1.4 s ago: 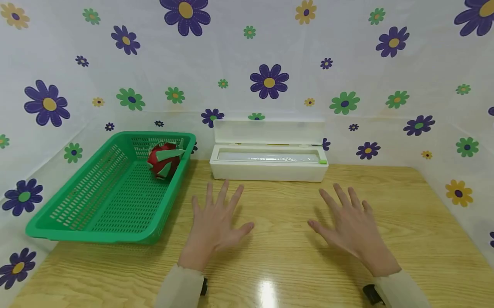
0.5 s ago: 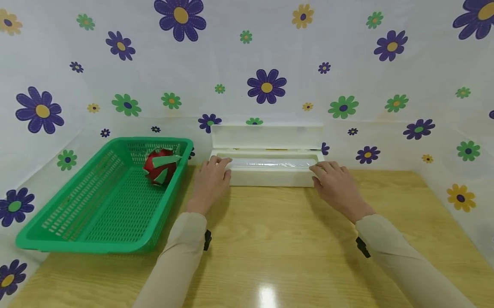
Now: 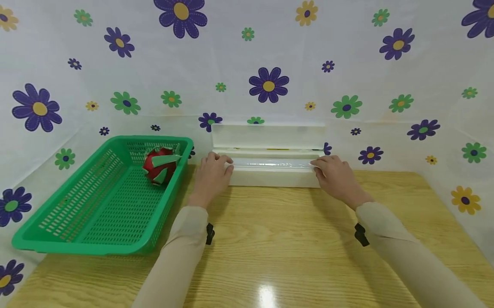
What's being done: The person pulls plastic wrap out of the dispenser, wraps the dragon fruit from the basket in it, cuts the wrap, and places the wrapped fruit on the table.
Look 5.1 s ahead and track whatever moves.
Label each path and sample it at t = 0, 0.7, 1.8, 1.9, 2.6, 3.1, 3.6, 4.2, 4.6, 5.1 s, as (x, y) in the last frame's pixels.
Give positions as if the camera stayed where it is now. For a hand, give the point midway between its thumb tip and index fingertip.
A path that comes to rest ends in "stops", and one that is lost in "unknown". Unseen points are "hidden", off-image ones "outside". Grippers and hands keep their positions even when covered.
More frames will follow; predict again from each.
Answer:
clear plastic wrap: (270, 163) (270, 161) (268, 160) (268, 160) (269, 159) (269, 158) (270, 157) (270, 156) (270, 155) (271, 152)
left hand: (227, 164) (226, 154) (224, 153) (223, 153) (219, 153) (218, 151) (216, 150) (216, 148) (215, 146) (215, 140)
right hand: (301, 166) (295, 165) (296, 157) (297, 159) (305, 157) (306, 152) (307, 151) (308, 149) (309, 148) (309, 142)

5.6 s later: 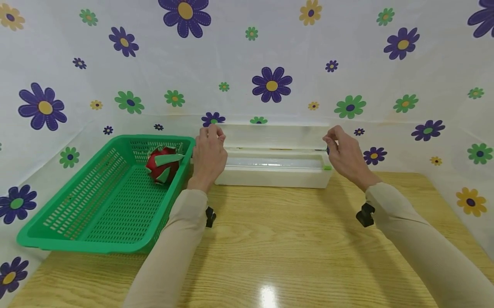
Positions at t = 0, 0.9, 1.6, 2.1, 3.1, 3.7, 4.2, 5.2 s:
left hand: (217, 137) (216, 132) (214, 131) (214, 129) (213, 126) (212, 123) (212, 122) (218, 127)
right hand: (313, 140) (316, 133) (315, 130) (316, 128) (319, 125) stops

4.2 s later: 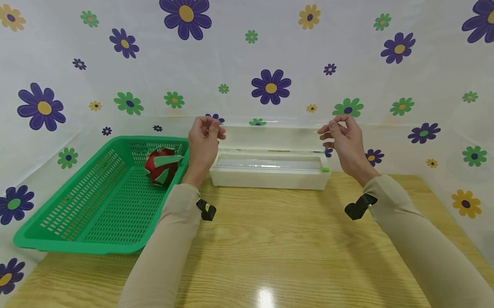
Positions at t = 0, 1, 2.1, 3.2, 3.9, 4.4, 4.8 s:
right hand: (318, 124) (318, 124) (318, 121) (318, 116) (319, 113) stops

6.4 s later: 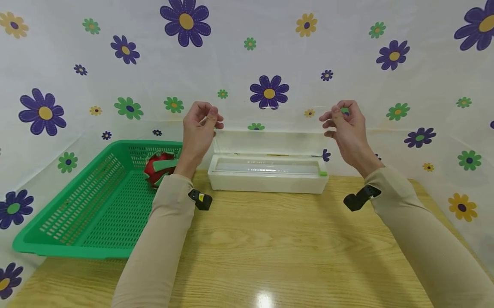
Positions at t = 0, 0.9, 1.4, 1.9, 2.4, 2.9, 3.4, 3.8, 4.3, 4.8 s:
left hand: (211, 113) (209, 110) (209, 109) (208, 107) (208, 105) (208, 102) (208, 101) (207, 100) (208, 97) (208, 95)

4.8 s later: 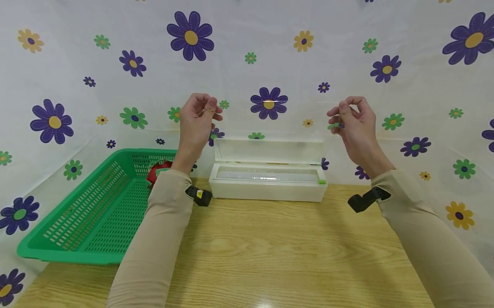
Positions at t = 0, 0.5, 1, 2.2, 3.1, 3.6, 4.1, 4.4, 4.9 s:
clear plastic wrap: (270, 136) (271, 135) (271, 133) (272, 129) (271, 127) (271, 125) stops
left hand: (210, 104) (209, 102) (209, 98) (209, 90) (207, 86) (206, 84) unknown
right hand: (328, 106) (329, 104) (330, 100) (328, 89) (329, 85) (329, 83) (332, 80) (332, 79) (333, 76)

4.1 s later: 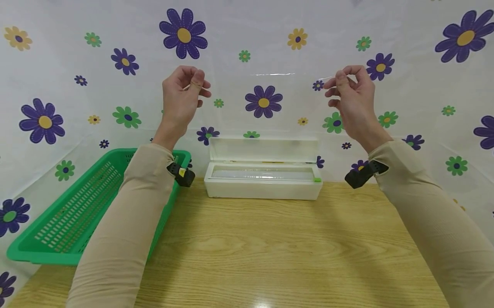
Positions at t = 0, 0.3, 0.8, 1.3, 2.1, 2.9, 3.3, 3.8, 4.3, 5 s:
right hand: (326, 78) (326, 77) (327, 75) (328, 72) (330, 68) (333, 64) (334, 63) (336, 61) (340, 60) (351, 89)

